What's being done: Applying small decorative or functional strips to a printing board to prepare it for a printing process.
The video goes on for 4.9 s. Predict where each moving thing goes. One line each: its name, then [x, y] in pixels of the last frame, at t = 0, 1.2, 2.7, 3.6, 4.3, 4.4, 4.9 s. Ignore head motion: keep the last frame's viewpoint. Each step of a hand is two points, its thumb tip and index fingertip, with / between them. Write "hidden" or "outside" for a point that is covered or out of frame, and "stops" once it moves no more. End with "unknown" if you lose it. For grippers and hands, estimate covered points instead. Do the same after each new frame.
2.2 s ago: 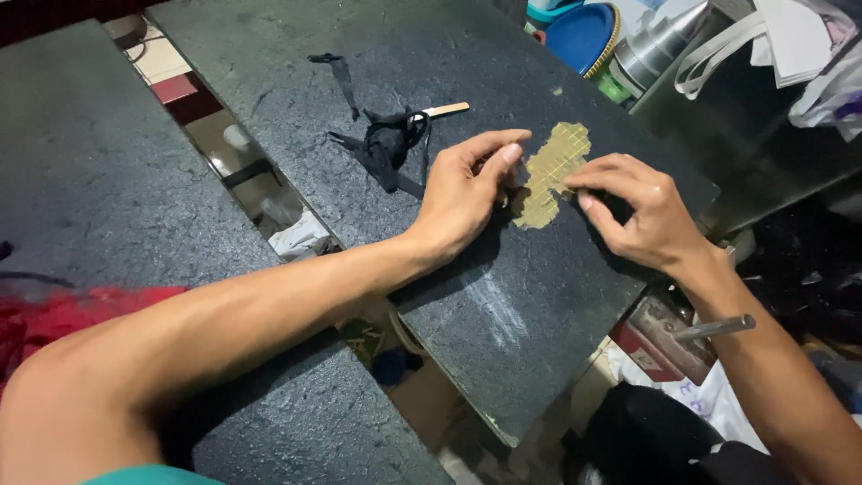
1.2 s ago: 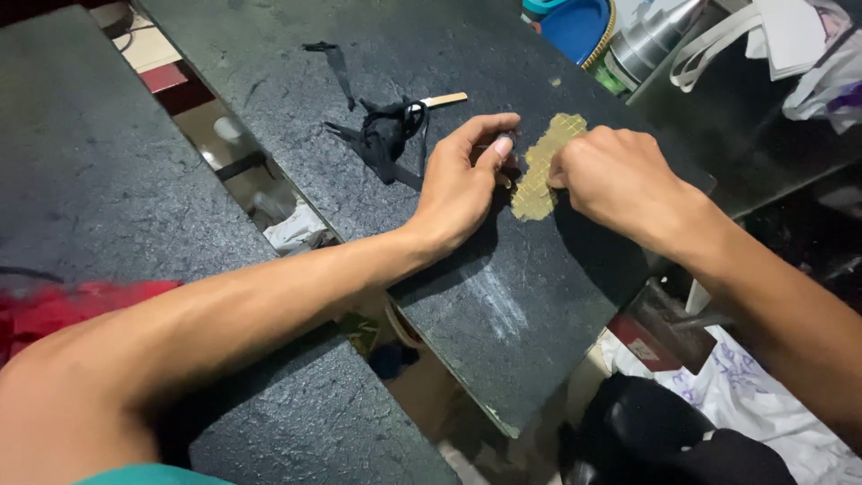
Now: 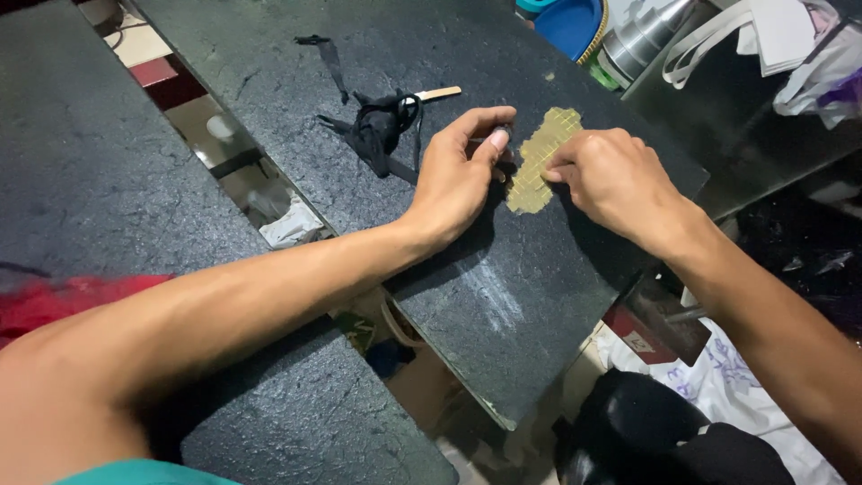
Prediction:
right hand: [554, 168]/[556, 171] [554, 169]/[554, 171] [554, 170]/[555, 171] [550, 186]/[543, 175] [555, 160]/[559, 172] [558, 159]/[559, 171] [548, 167]/[546, 168]

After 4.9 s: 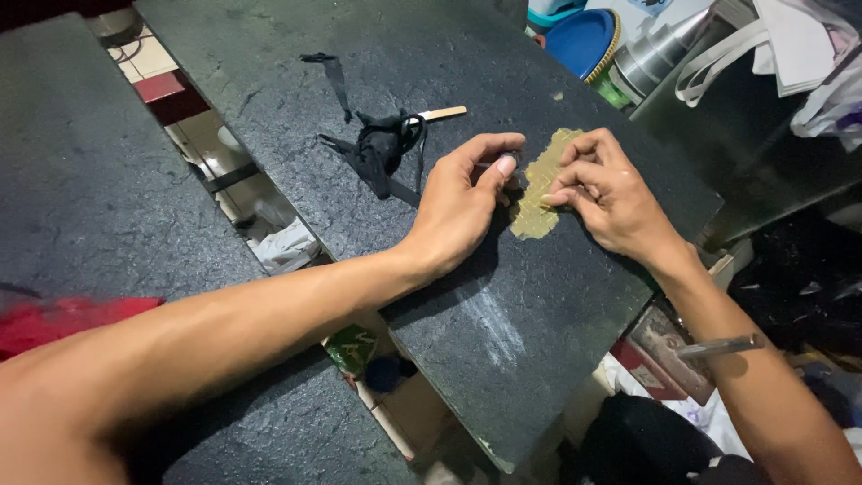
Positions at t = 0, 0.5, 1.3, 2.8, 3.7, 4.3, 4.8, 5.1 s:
small dark ball of adhesive: [513, 156] [515, 157] [531, 178] [530, 187] hidden hidden hidden hidden
left hand: [506, 158]/[521, 138] [514, 165]/[525, 141] [549, 199]/[538, 168] [534, 188]/[554, 156] [518, 140]/[525, 175] [517, 139]/[528, 173] stops
right hand: [552, 191]/[549, 193] [588, 164]/[561, 173] [607, 206]/[553, 173] [640, 191]/[550, 184] [569, 204]/[553, 203] [566, 193]/[552, 197] [576, 196]/[563, 200] [575, 191]/[564, 197]

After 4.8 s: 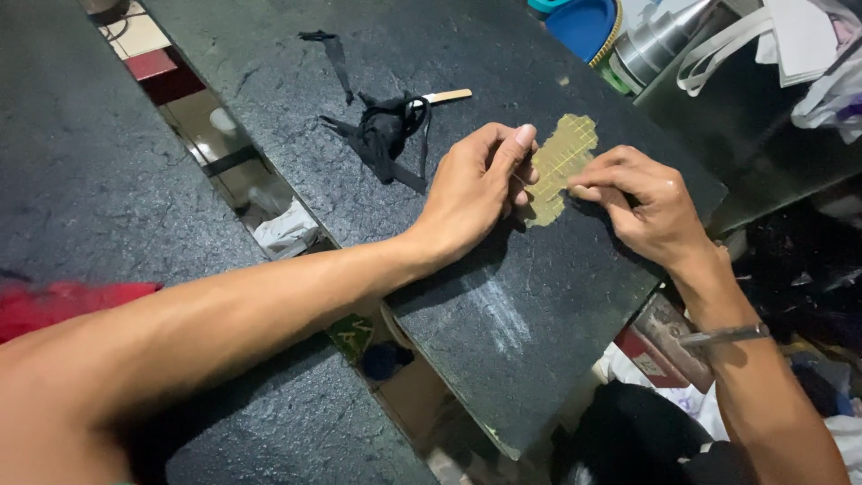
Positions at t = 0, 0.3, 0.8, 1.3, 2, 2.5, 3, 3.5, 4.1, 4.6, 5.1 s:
right hand: [583, 183]/[570, 187] [582, 178]/[571, 184] [584, 167]/[569, 183] [592, 172]/[575, 182] [585, 171]/[568, 184] [596, 171]/[576, 185] [593, 172]/[567, 184] [597, 170]/[574, 190] [584, 174]/[572, 191] [590, 176]/[575, 183] [591, 179]/[576, 190]

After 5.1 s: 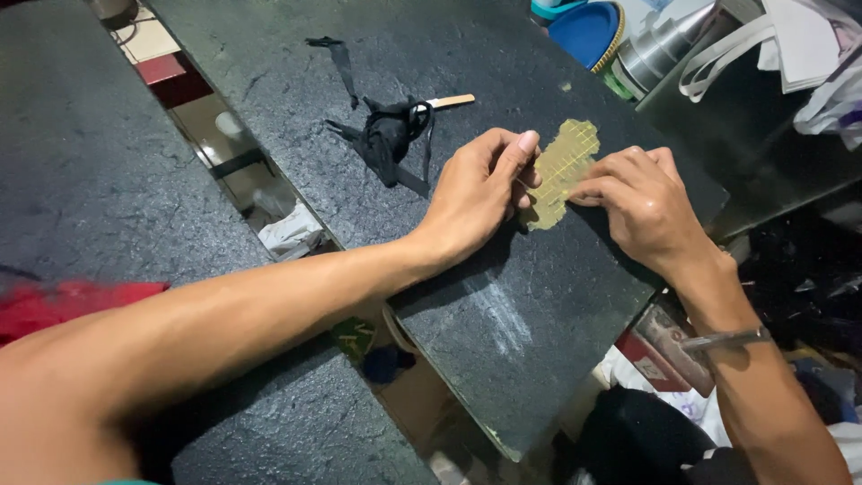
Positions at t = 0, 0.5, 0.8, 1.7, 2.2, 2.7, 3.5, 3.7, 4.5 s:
right hand: [594, 185]/[579, 195] [591, 191]/[566, 188] [591, 191]/[578, 197] [599, 190]/[582, 198] [590, 197]/[567, 192] [594, 187]/[581, 202] [591, 187]/[584, 203] [595, 191]/[588, 197] [572, 196]/[577, 201]

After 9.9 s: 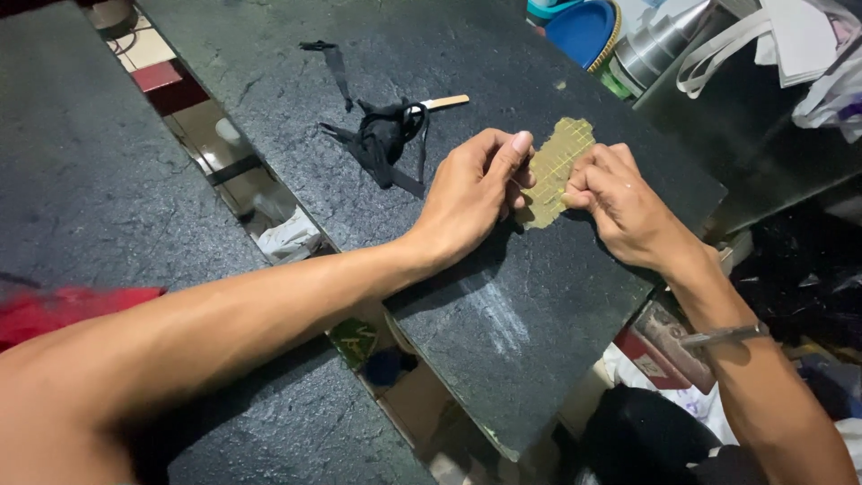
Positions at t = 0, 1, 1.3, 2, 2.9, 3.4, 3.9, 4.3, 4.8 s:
right hand: [571, 193]/[581, 209] [568, 193]/[574, 207] [572, 192]/[579, 208] [564, 204]/[568, 209] [569, 194]/[567, 204] [576, 196]/[582, 213] [573, 198]/[575, 215] [570, 205]/[566, 209] [561, 206]/[560, 217]

